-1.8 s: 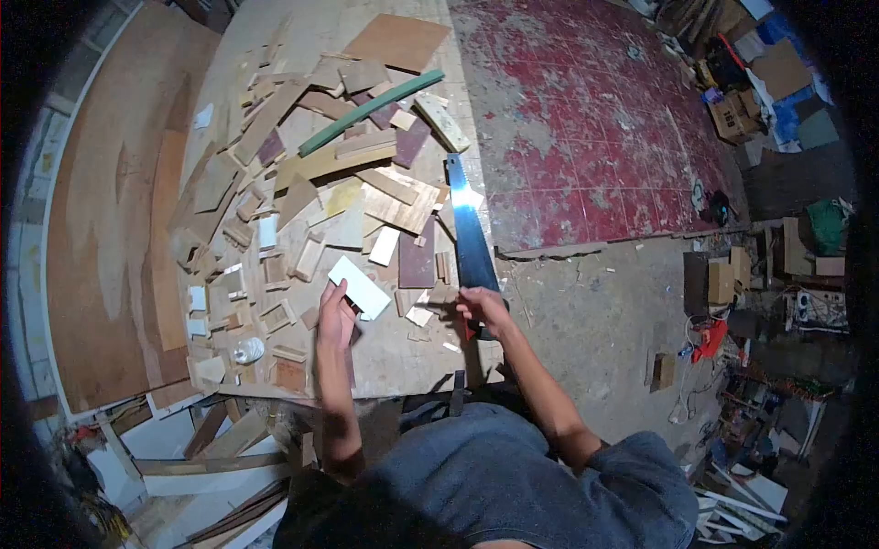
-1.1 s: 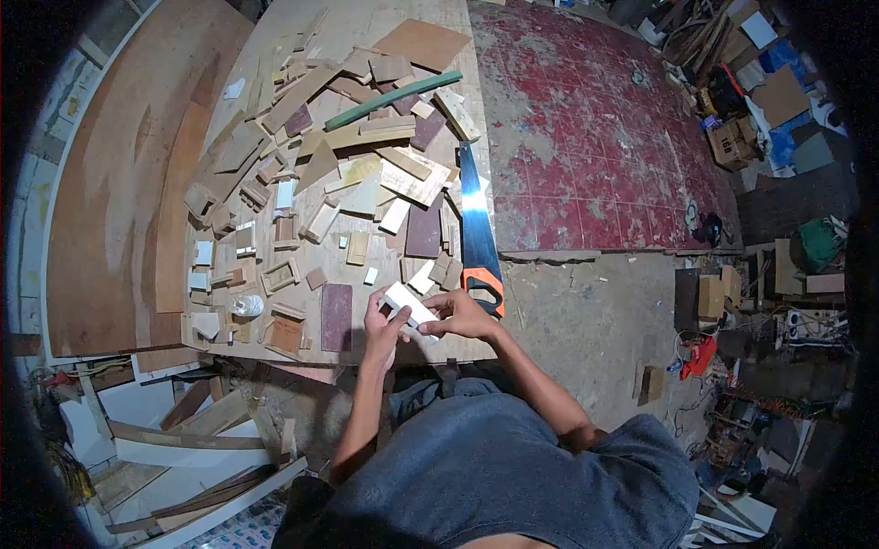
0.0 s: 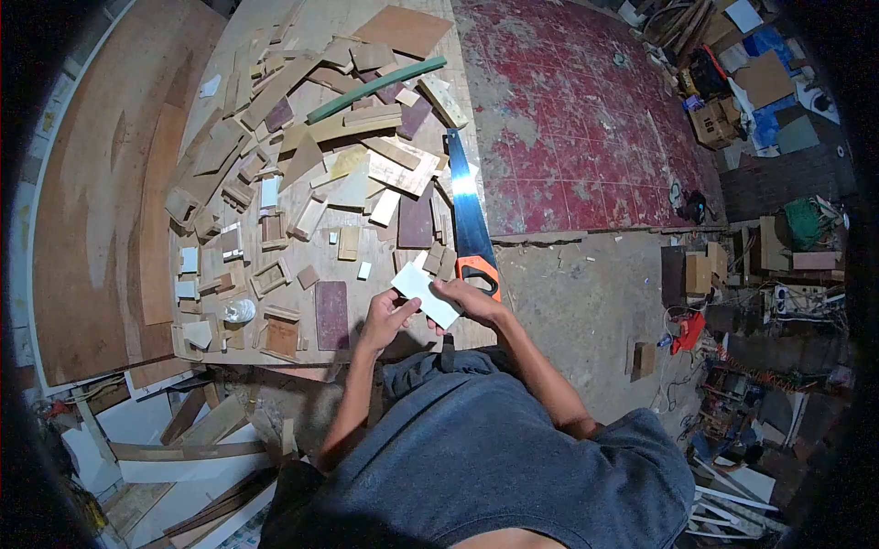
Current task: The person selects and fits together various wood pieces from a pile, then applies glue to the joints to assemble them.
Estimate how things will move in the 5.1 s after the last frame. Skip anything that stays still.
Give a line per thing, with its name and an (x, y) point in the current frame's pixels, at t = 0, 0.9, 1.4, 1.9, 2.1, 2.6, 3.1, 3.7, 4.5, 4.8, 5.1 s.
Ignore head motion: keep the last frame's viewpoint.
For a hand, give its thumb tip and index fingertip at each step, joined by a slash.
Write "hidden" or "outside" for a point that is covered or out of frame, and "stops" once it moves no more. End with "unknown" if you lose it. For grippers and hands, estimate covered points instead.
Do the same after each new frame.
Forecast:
white rectangular wood block: (426, 295) (420, 308) (404, 317) (375, 323) (390, 331) (386, 323) (392, 302) (396, 284) (394, 276) stops
left hand: (417, 300)/(418, 293) (392, 309)/(401, 308) (405, 321)/(403, 310) (372, 334)/(363, 314) (385, 341)/(378, 321) (374, 332)/(378, 309) (387, 300)/(387, 298) (391, 287)/(383, 282) (418, 295)/(393, 277) (418, 299)/(392, 277) (413, 301)/(392, 278)
right hand: (436, 280)/(424, 308) (441, 327)/(439, 297) (435, 325)/(435, 325) (439, 332)/(431, 315) (428, 345)/(424, 322) (415, 346)/(414, 325) (420, 290)/(428, 282) (422, 194)/(432, 194) (428, 170)/(430, 177) (419, 188)/(435, 196) (408, 145)/(427, 150)

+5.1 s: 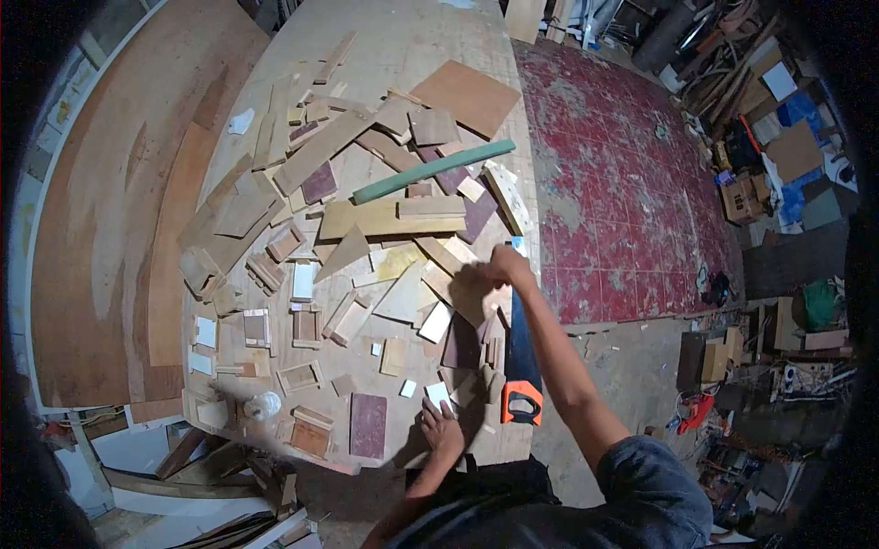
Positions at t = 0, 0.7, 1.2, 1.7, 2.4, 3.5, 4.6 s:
L-shaped plywood assembly: hidden hidden hidden (354, 111) (354, 111) (344, 115) (466, 343)
tan plywood scrap: (396, 115) (396, 115) (396, 115) (392, 112) (441, 123) (446, 138) (446, 138)
right hand: (474, 263)/(493, 270) (411, 147)/(424, 130) (427, 135)/(439, 124) (386, 131)/(399, 113) (455, 105)/(452, 113) (422, 94)/(414, 88) (517, 312)/(507, 306)

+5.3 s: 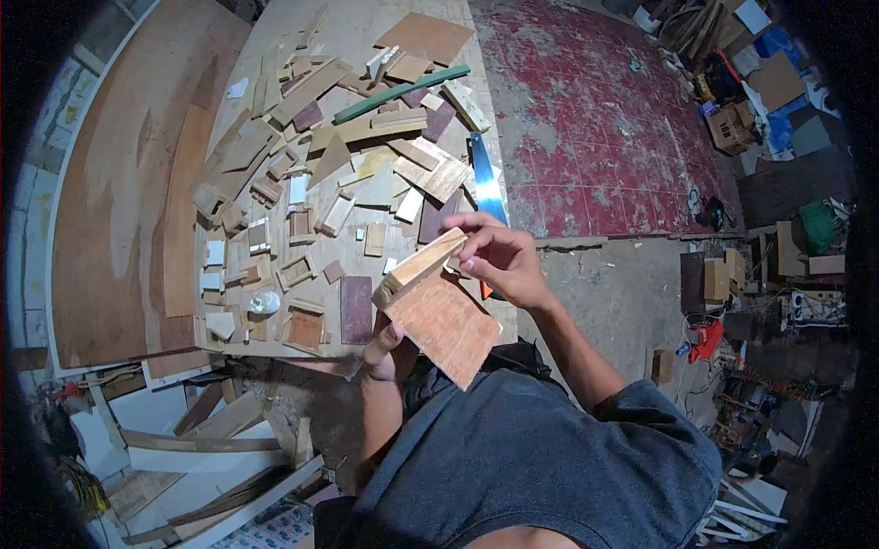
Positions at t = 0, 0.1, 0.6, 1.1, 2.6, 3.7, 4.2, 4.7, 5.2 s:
L-shaped plywood assembly: (437, 309) (434, 312) (406, 343) (387, 365) (365, 352) (363, 377) (365, 388) (370, 373) (362, 390)
pale triangular wood piece: (376, 189) (376, 189) (376, 189) (376, 189) (376, 189) (376, 189) (376, 189) (395, 240) (399, 240)
left hand: (393, 324)/(397, 294) (391, 336)/(391, 301) (394, 383)/(371, 329) (368, 391)/(365, 346) (332, 375)/(339, 357) (330, 399)/(337, 385) (334, 408)/(342, 394) (334, 395)/(342, 382) (329, 412)/(336, 396)
right hand: (464, 263)/(464, 260) (474, 272)/(469, 257) (467, 387)/(439, 311) (421, 357)/(419, 360) (421, 232)/(421, 233) (400, 217)/(402, 203) (385, 189)/(370, 173) (409, 226)/(399, 207) (390, 189)/(385, 175)

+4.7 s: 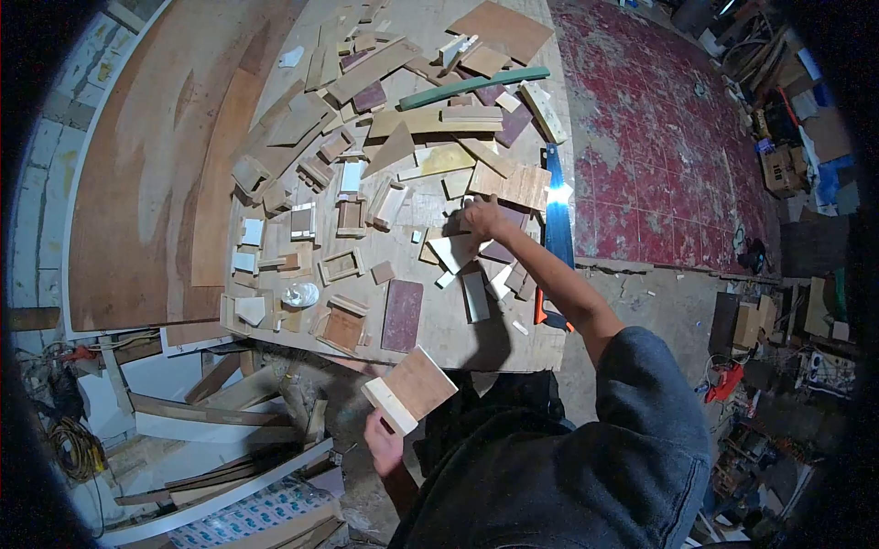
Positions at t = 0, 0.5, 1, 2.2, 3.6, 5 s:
L-shaped plywood assembly: (411, 390) (400, 403) (411, 386) (467, 371) (413, 381) (410, 388)
yellowish flat wood plank: hidden (460, 175) (465, 169) (547, 325) (486, 181) (486, 181)
left hand: (373, 413)/(382, 398) (365, 429)/(374, 411) (372, 413)/(380, 394) (411, 402)/(414, 364) (371, 410)/(379, 386) (372, 418)/(377, 395)
right hand: (474, 239)/(466, 216) (456, 193)/(452, 177) (458, 180)/(469, 148) (579, 297)/(560, 292) (502, 248)/(512, 227) (525, 251)/(539, 243)

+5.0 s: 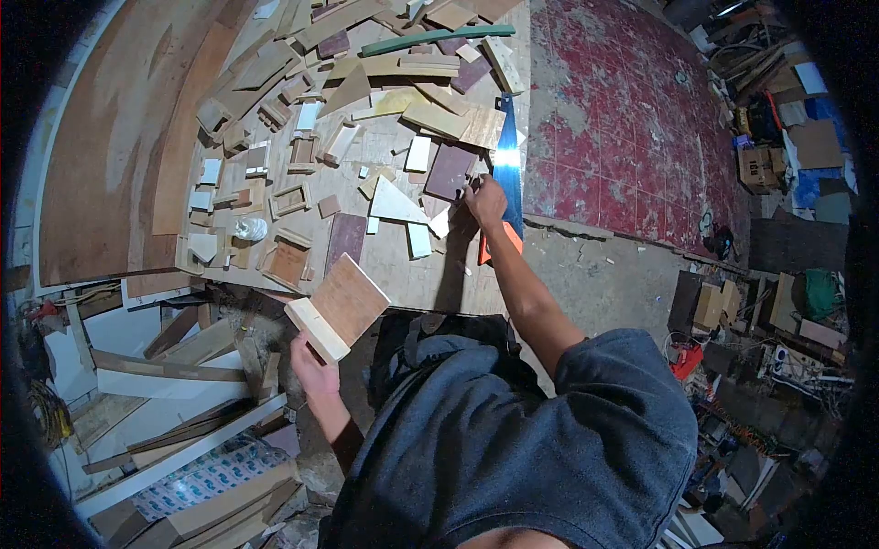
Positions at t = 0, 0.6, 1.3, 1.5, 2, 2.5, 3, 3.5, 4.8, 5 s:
L-shaped plywood assembly: (338, 307) (340, 304) (354, 302) (355, 306) (353, 306) (391, 298) (395, 325) (395, 336) (397, 321) (398, 319)
small brown plywood piece: hidden hidden (467, 216) (467, 216) (466, 221) (457, 264) (401, 313) (402, 319) (411, 315) (414, 315)
small narrow wood strip: (474, 184) (479, 184) (493, 210) (478, 187) stops
left hand: (297, 335)/(306, 315) (299, 330)/(307, 310) (307, 320)/(317, 297) (308, 326)/(316, 304) (309, 328)/(318, 304) (332, 301)/(343, 278) (371, 303)/(387, 284) (371, 308)/(389, 288) (365, 288)/(387, 273) (366, 287)/(387, 273)
right hand: (469, 187)/(483, 180) (477, 185)/(492, 179) (489, 213)/(494, 212) (482, 197)/(498, 191) (459, 234)/(484, 203) (460, 299)/(466, 218) (427, 339)/(402, 277) (431, 349)/(404, 291) (434, 342)/(416, 283) (437, 340)/(421, 284)

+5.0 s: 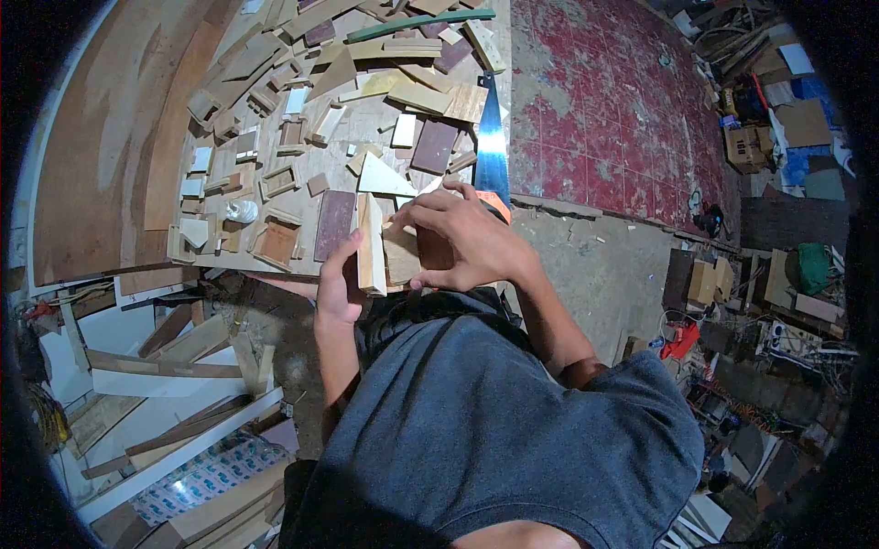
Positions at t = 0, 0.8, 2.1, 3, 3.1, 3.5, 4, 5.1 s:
L-shaped plywood assembly: (385, 247) (338, 271) (397, 259) (391, 240) stops
small brown plywood piece: (401, 254) (460, 222) hidden hidden hidden hidden hidden hidden
left hand: (353, 232)/(374, 222) (288, 282)/(303, 262) (381, 253)/(374, 254) (383, 229)/(374, 219) (385, 231)/(376, 221) (381, 222)/(373, 218) (400, 278)/(405, 254) (339, 351)/(386, 215)
right hand: (426, 279)/(407, 222) (457, 228)/(467, 220) (403, 226)/(423, 211) (444, 190)/(444, 199) (447, 186)/(442, 193) (451, 198)/(448, 205) (442, 216)/(440, 225) (468, 115)/(465, 121)

